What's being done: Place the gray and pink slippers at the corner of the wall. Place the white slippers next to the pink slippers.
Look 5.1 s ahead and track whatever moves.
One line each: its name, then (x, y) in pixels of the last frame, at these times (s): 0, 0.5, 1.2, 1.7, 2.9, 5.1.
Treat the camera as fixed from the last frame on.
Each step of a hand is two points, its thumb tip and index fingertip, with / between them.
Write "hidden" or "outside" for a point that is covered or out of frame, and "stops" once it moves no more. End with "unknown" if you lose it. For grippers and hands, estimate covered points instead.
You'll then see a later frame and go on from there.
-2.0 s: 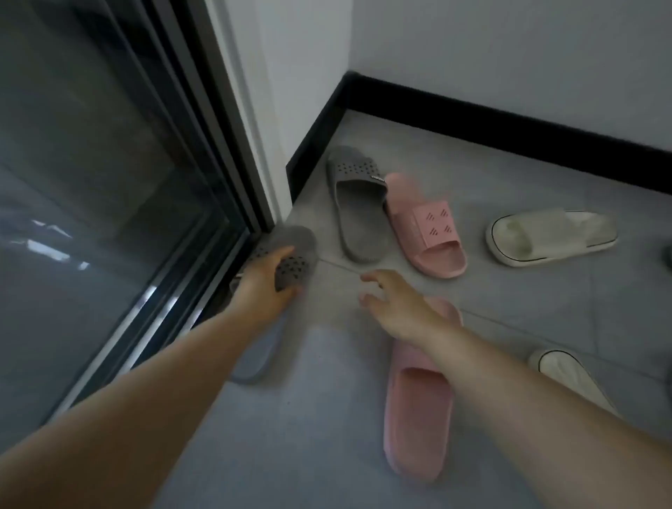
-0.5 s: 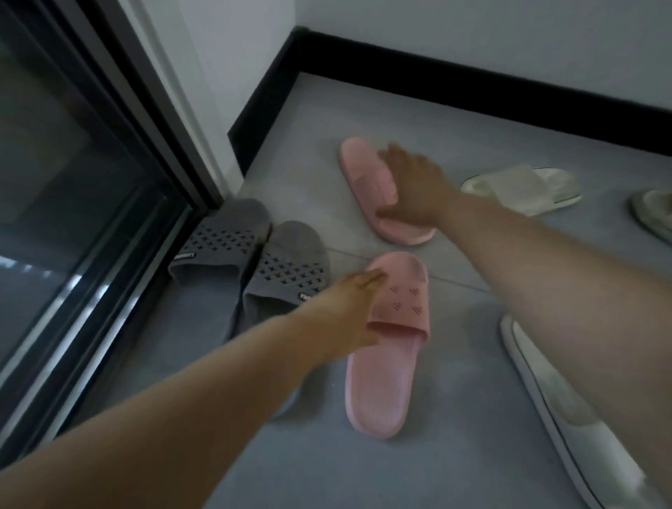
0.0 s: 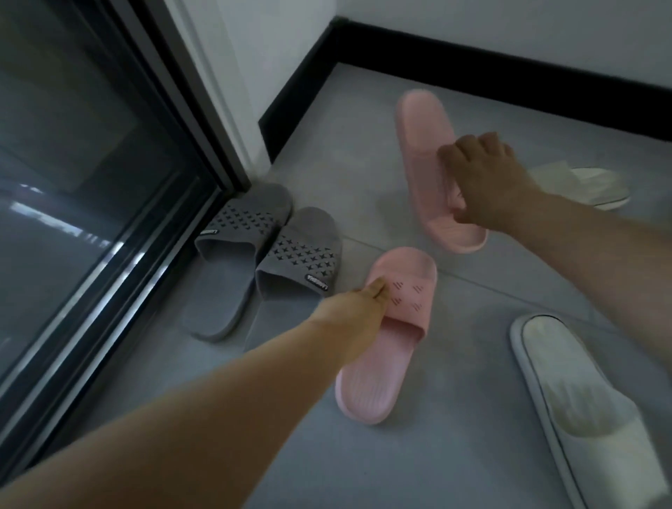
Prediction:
pink slipper: (386, 334) (382, 319) (368, 317) stops
pink slipper: (437, 173) (445, 383) (423, 333) (444, 319) stops
white slipper with black trim: (572, 187) (572, 187) (572, 187) (572, 187) (563, 312) (643, 354)
white slipper with black trim: (588, 420) (588, 420) (588, 420) (588, 420) (647, 415) (601, 396)
left hand: (371, 307)/(384, 272) (388, 291)/(385, 275) (381, 295)/(394, 245) (521, 240)/(582, 176) (601, 341)/(590, 307) outside
right hand: (463, 216)/(451, 159) (512, 387)/(480, 402) (427, 320)/(457, 253) (604, 479)/(578, 397) (667, 420)/outside outside

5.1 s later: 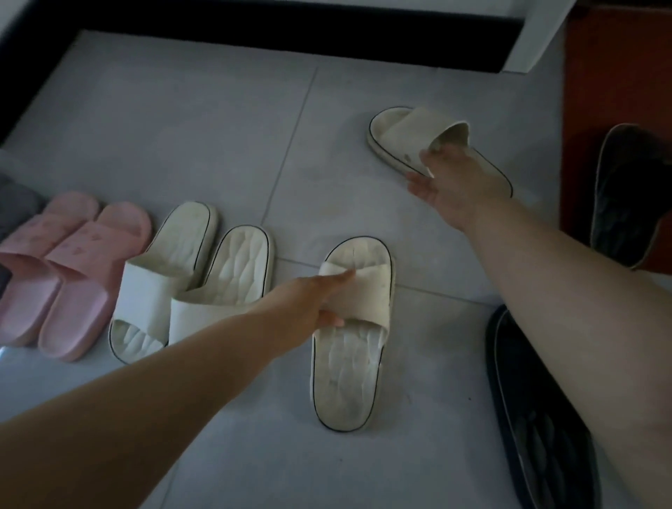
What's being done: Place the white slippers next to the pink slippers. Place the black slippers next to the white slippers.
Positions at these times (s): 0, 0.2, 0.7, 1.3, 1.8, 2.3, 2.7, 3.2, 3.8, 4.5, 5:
white slipper with black trim: (352, 331) (352, 332) (350, 333) (335, 332) (315, 326) (313, 322) (308, 327) (333, 314) stops
white slipper with black trim: (436, 152) (435, 160) (442, 264) (444, 297) (388, 323) (391, 329) (386, 349) (403, 337) stops
left hand: (355, 305)/(367, 274) (342, 323)/(353, 275) (342, 328)/(359, 267) (322, 321)/(336, 252) (308, 310)/(321, 244) (306, 301)/(319, 240) (315, 309)/(335, 249) (468, 337)/(496, 260) (635, 398)/(596, 315) (561, 416)/(549, 323) (547, 401)/(535, 314)
right hand: (417, 154)/(422, 145) (405, 154)/(407, 154) (475, 243)/(493, 268) (484, 276)/(483, 294) (358, 343)/(353, 324) (413, 328)/(427, 256) (414, 356)/(431, 276) outside outside (661, 207)/outside outside

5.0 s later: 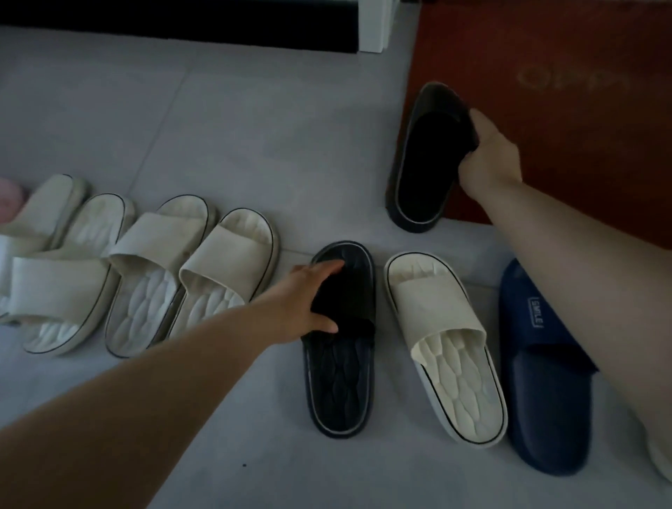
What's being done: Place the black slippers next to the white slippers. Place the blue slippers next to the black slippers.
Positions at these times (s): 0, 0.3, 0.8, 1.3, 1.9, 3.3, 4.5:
black slipper with white trim: (340, 338) (296, 331) (299, 314) stops
black slipper with white trim: (430, 157) (347, 325) (380, 316) (370, 320) stops
white slipper with black trim: (445, 346) (445, 346) (445, 346) (445, 346) (481, 345) (601, 427) (601, 407)
navy blue slipper: (546, 367) (546, 367) (546, 367) (546, 367) (546, 367) (476, 355) (509, 353)
left hand: (337, 328)/(341, 257) (306, 295)/(316, 252) (290, 299)/(314, 232) (416, 321)/(443, 251) (477, 330)/(488, 257) (480, 308)/(491, 262) (593, 378)/(569, 318)
right hand: (471, 143)/(465, 110) (378, 304)/(367, 253) (419, 306)/(416, 256) (429, 409)/(436, 332) (634, 395)/(649, 343) (528, 360)/(539, 290) outside

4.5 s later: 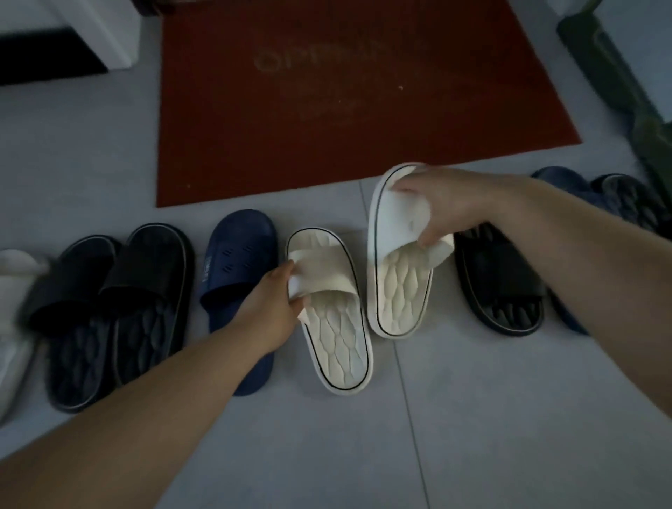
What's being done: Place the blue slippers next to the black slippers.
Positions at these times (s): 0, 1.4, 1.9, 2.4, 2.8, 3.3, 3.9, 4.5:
white slipper with black trim: (330, 310) (323, 308) (323, 308) (323, 308) (323, 308) (325, 311) (378, 301) (380, 300)
white slipper with black trim: (404, 252) (398, 306) stops
navy blue slipper: (239, 294) (219, 337) (233, 354) (301, 311) (301, 311) (301, 311) (301, 311) (210, 342)
navy blue slipper: (567, 189) (567, 189) (567, 189) (567, 189) (567, 189) (613, 241) (448, 259) (296, 324)
left hand: (307, 289)/(292, 250) (219, 302)/(224, 253) (212, 329)/(213, 273) (320, 283)/(306, 218) (459, 286)/(460, 226) (346, 295)/(325, 238) (355, 294)/(349, 234) (189, 312)/(190, 280)
right hand: (415, 242)/(391, 179) (529, 412)/(537, 345) (520, 309)/(509, 235) (653, 224)/(645, 194) (639, 262)/(654, 200) (611, 194)/(602, 164) (489, 206)/(442, 123) (314, 295)/(310, 235)

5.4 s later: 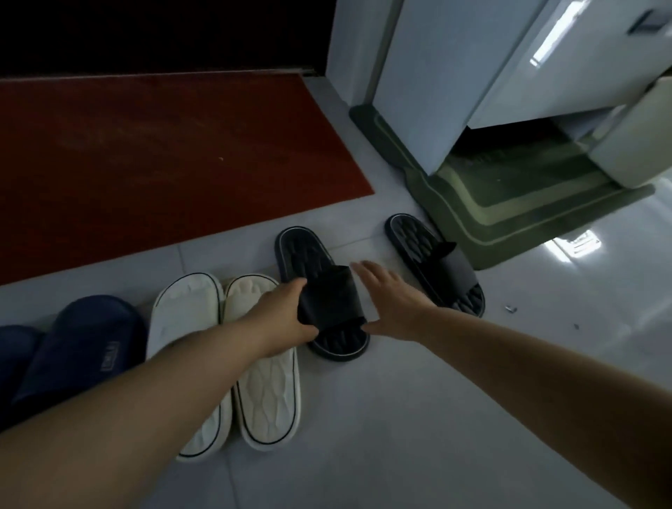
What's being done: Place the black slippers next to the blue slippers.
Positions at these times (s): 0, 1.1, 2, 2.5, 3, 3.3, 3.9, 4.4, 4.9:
white slipper with black trim: (264, 364) (263, 359) (276, 317) stops
black quilted slipper: (323, 294) (392, 269) (392, 269) (399, 284) (435, 237) (424, 286) (424, 262) (426, 251) (408, 255)
black quilted slipper: (437, 267) (437, 267) (437, 267) (436, 264) (407, 298) (373, 301) (389, 273) (378, 267) (378, 267)
left hand: (321, 329)/(312, 283) (270, 328)/(270, 267) (233, 331)/(229, 278) (279, 314)/(273, 265) (301, 311)/(307, 257) (343, 322)/(339, 271) (385, 272)/(367, 246) (364, 290)/(360, 248) (159, 283)/(177, 259)
right hand: (361, 327)/(350, 258) (365, 331)/(349, 271) (331, 302)/(322, 273) (435, 299)/(411, 264) (417, 265)/(421, 261) (429, 297)/(435, 282) (441, 236)/(441, 229) (427, 299)/(445, 270) (241, 320)/(217, 272)

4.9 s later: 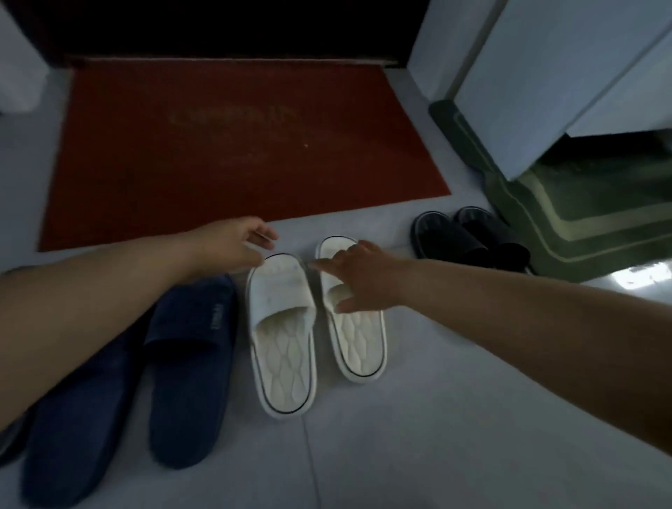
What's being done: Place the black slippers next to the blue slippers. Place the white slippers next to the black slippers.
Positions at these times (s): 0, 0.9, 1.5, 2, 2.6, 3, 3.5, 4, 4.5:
white slipper with black trim: (282, 334) (321, 308) (330, 301) (317, 292) (317, 292) (317, 292) (317, 292) (333, 304) (332, 300)
white slipper with black trim: (354, 310) (371, 288) (381, 284) (379, 285) (379, 285) (379, 285) (379, 285) (384, 289) (388, 292)
navy blue slipper: (82, 409) (82, 409) (82, 409) (82, 409) (137, 350) (152, 335) (169, 311) stops
navy blue slipper: (191, 367) (191, 367) (191, 367) (191, 361) (233, 335) (238, 316) stops
left hand: (266, 260)/(281, 240) (311, 312)/(308, 290) (323, 318)/(340, 270) (166, 341)/(181, 265) (170, 326)/(160, 269) (172, 310)/(164, 254) (266, 286)/(259, 222) (322, 292)/(306, 245) (319, 282)/(306, 249)
right hand: (330, 304)/(309, 256) (341, 285)/(352, 279) (348, 303)/(358, 281) (244, 354)/(246, 298) (254, 311)/(257, 254) (262, 289)/(264, 246) (380, 269)/(372, 236) (389, 276)/(375, 223) (389, 277)/(378, 224)

